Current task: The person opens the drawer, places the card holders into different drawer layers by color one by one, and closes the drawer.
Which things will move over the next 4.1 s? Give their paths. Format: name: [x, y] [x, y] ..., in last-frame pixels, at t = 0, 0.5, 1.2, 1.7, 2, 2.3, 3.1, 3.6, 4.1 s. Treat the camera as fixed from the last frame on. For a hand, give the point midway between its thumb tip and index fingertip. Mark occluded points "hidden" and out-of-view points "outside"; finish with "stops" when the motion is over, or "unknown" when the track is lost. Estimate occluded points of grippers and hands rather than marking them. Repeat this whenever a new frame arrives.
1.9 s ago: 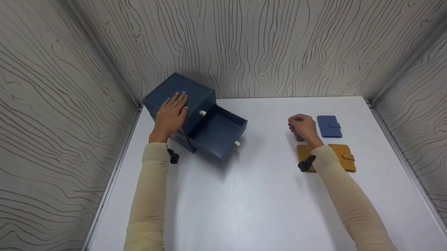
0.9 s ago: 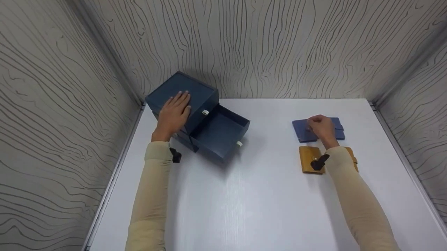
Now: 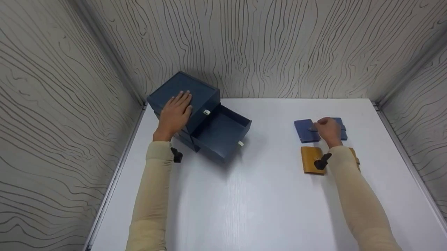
right hand: [321, 129] [322, 134] [320, 138] [317, 140] [318, 139] [319, 138] [322, 134] stops

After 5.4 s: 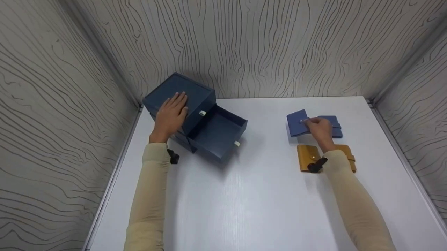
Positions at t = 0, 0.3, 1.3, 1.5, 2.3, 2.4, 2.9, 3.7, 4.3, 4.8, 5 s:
blue card holder: [299, 123] [296, 121] [290, 117] [288, 116] [283, 114] [282, 114] [276, 114] [269, 114] [264, 114] [258, 114] [254, 115]
right hand: [312, 126] [309, 125] [303, 120] [302, 120] [297, 117] [296, 117] [290, 116] [283, 116] [278, 117] [272, 118] [268, 118]

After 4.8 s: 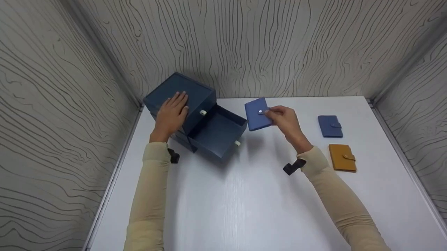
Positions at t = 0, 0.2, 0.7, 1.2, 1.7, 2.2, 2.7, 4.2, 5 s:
blue card holder: [258, 114] [255, 114] [247, 116] [238, 119] [230, 122] [223, 127] [219, 129] [216, 139] [216, 139]
right hand: [272, 117] [269, 118] [260, 119] [251, 122] [243, 125] [235, 129] [229, 133] [229, 136] [251, 128]

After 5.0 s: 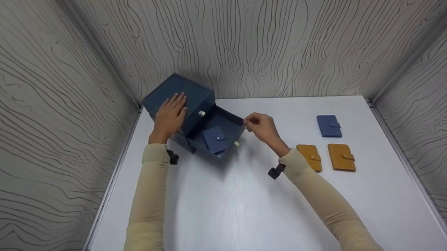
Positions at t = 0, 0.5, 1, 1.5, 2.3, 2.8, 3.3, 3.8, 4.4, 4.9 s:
right hand: [250, 128] [269, 127] [289, 122] [300, 121] [316, 119] [326, 120] [333, 121] [339, 124] [342, 131] [344, 135]

